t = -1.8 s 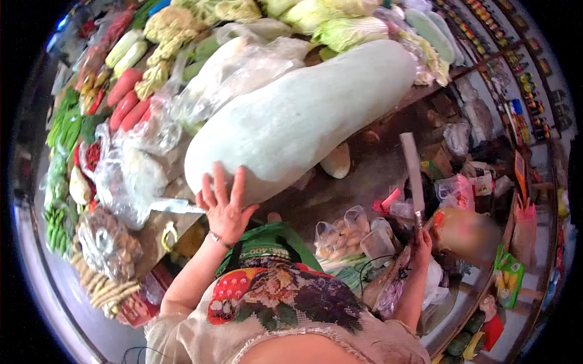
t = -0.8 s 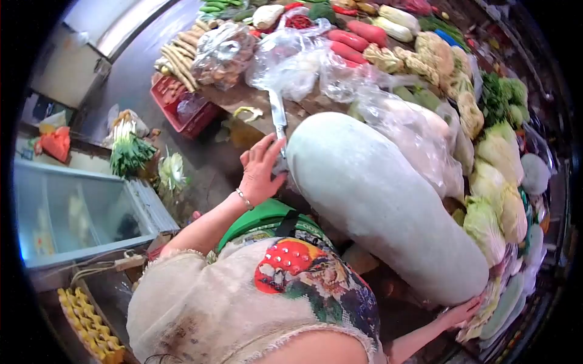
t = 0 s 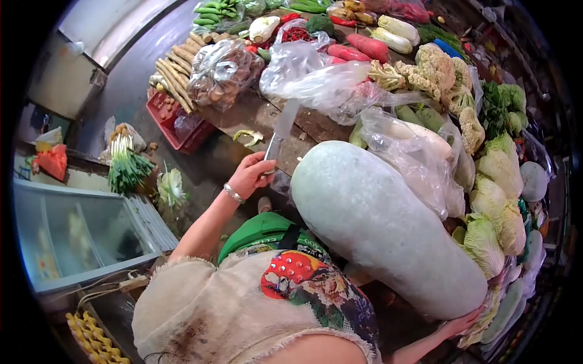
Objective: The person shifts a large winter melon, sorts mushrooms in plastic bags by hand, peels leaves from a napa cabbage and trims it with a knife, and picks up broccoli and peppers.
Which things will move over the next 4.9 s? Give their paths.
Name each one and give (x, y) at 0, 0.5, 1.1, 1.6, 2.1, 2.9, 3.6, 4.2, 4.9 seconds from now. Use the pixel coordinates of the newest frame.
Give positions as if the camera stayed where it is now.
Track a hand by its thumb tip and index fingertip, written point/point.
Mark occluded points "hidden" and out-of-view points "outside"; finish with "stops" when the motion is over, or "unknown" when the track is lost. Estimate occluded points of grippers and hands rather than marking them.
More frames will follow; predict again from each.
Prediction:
large pale winter melon: (387, 227) (387, 227) (388, 228) (381, 229) (338, 204) (311, 174) (333, 161) (325, 162) (288, 145)
steel kitchen knife: (281, 132) (397, 92) (374, 112) stops
empty clear plastic bag: (314, 80) (432, 79) (421, 104) stops
left hand: (272, 161)/(277, 160) (333, 120)/(338, 88) (303, 184)/(294, 169) (302, 157)/(294, 155) (241, 118)/(241, 125) (214, 109)/(210, 107) (263, 136)/(263, 104) (264, 145)/(265, 112) (173, 115)/(175, 109)
right hand: (478, 312)/(484, 306) (478, 313)/(482, 307) (475, 314)/(480, 305) (468, 325)/(469, 312) (453, 285)/(451, 271) (434, 248)/(430, 237) (434, 245)/(428, 231) (408, 239)/(425, 237) (269, 126)/(281, 120)

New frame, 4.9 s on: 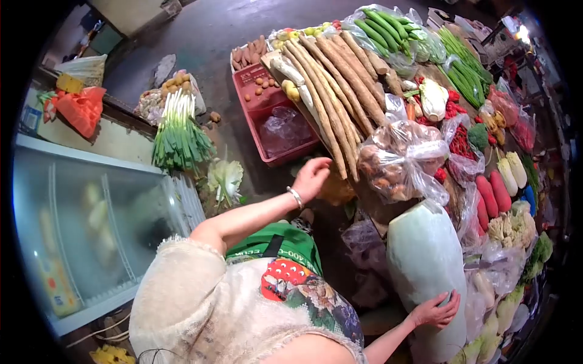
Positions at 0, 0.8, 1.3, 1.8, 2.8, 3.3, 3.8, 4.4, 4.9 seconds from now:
left hand: (325, 171)/(328, 161) (298, 110)/(300, 111) (290, 103)/(300, 103) (294, 99)/(303, 101) (295, 92)/(306, 98) (303, 95)/(313, 100) (375, 243)/(390, 238) (410, 274)/(446, 274) (405, 278)/(440, 274)
right hand: (449, 294)/(456, 293) (457, 279)/(463, 276) (459, 259)/(464, 259) (455, 267)/(459, 270) (453, 285)/(461, 276) (453, 277)/(460, 270) (453, 277)/(463, 274) (456, 283)/(467, 285) outside

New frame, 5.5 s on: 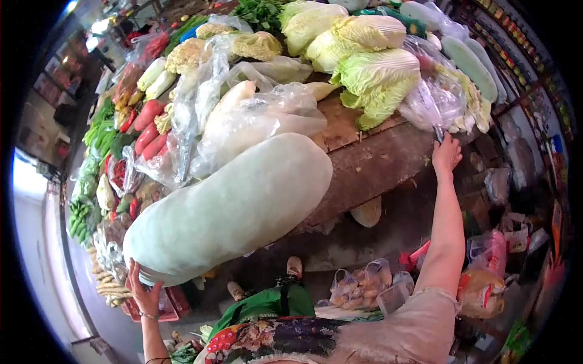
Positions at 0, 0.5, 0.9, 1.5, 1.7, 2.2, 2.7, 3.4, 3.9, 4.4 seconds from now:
long steel knife: (432, 111) (442, 138) (316, 296) (265, 263) (266, 251) (268, 242) hidden hidden hidden hidden
left hand: (160, 283)/(135, 263) (157, 282)/(136, 262) (157, 281)/(136, 262) (155, 278)/(136, 257) (155, 277)/(135, 257) (156, 278)/(136, 258) (158, 277)/(137, 258) (159, 279)/(144, 266) (163, 289)/(136, 276) (225, 350)/(219, 345)
right hand: (437, 143)/(447, 133) (434, 183)/(432, 180) (359, 324)/(360, 317) (296, 271)/(295, 261) (288, 258)/(293, 243) (286, 234)/(290, 217) (293, 218)/(301, 202) (310, 251)/(316, 236) (273, 282)/(271, 277) (252, 291)/(248, 286)

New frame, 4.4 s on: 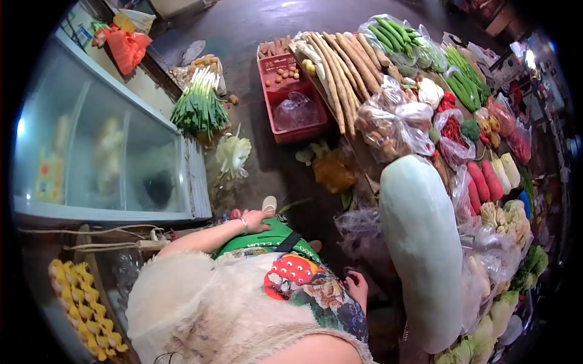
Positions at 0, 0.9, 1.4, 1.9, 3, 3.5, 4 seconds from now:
larger clear bag of mushrooms: (394, 123) (394, 123) (400, 117) (396, 97) (362, 53) stops
smaller clear bag of mushrooms: hidden hidden hidden (422, 122) (406, 109) (398, 101) (405, 102)
left hand: (269, 230)/(272, 217) (318, 160)/(328, 152) (400, 137)/(408, 122) (396, 65)/(400, 67) (374, 64)/(387, 60) (393, 103)/(400, 105) (412, 92)/(411, 94)
right hand: (347, 278)/(349, 272) (344, 232)/(349, 226) (366, 214)/(369, 207) (372, 185)/(376, 180) (406, 123)/(408, 121) (404, 129)/(408, 125) (405, 135)/(407, 134)

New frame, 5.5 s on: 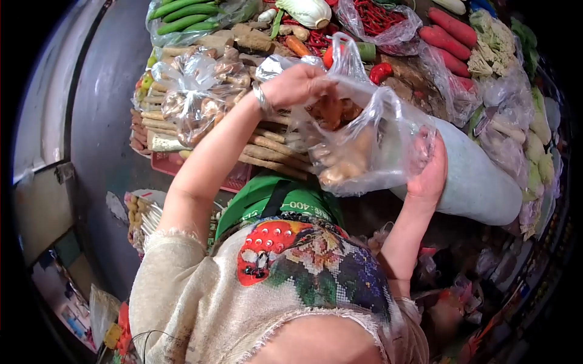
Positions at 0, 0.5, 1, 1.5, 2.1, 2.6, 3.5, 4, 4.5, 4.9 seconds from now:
smaller clear bag of mushrooms: (351, 136) (366, 98) (356, 115) (432, 89) (442, 95) (417, 91) (396, 80) (386, 76) (385, 70) (398, 67)
left hand: (338, 81)/(334, 94) (350, 47)/(338, 33) (346, 75)/(350, 52) outside (373, 71)/(356, 59) (364, 96)/(370, 78) (354, 71)/(348, 52) (338, 65)/(337, 58) (334, 45)/(340, 42) (354, 82)/(360, 63)
right hand: (433, 135)/(422, 130) (350, 145)/(369, 117) (350, 174)/(361, 141) (455, 100)/(451, 93) (479, 99)/(473, 86) (446, 104)/(441, 93) (407, 71)/(402, 69) (406, 60)/(403, 63) (415, 57)/(409, 57) (417, 77)/(410, 54)

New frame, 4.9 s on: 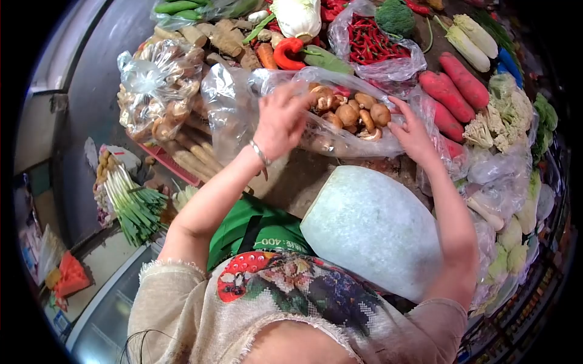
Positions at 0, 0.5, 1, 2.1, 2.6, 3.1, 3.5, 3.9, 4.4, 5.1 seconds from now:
larger clear bag of mushrooms: (161, 88) (161, 88) (161, 88) (154, 113) (155, 127) (139, 121) (158, 117) (188, 111) (203, 109) (201, 112)
smaller clear bag of mushrooms: (346, 114) (333, 123) (331, 124) (139, 147) stops
left hand: (299, 117)/(311, 96) (281, 161)/(293, 153) (266, 172)/(276, 155) (91, 133)/(86, 121) (70, 134)/(66, 129) (71, 164)/(70, 157) (75, 154)/(77, 148) (115, 135)/(110, 135) (147, 131)/(154, 115) (157, 140)/(164, 101)
right hand: (389, 128)/(391, 98) (379, 152)/(387, 105) (400, 149)/(395, 140) (140, 50)/(136, 45) (176, 60)/(184, 46) (114, 70)/(107, 49) (152, 142)/(158, 135) (191, 129)/(189, 95) (210, 130)/(212, 100) (202, 131)/(187, 99)

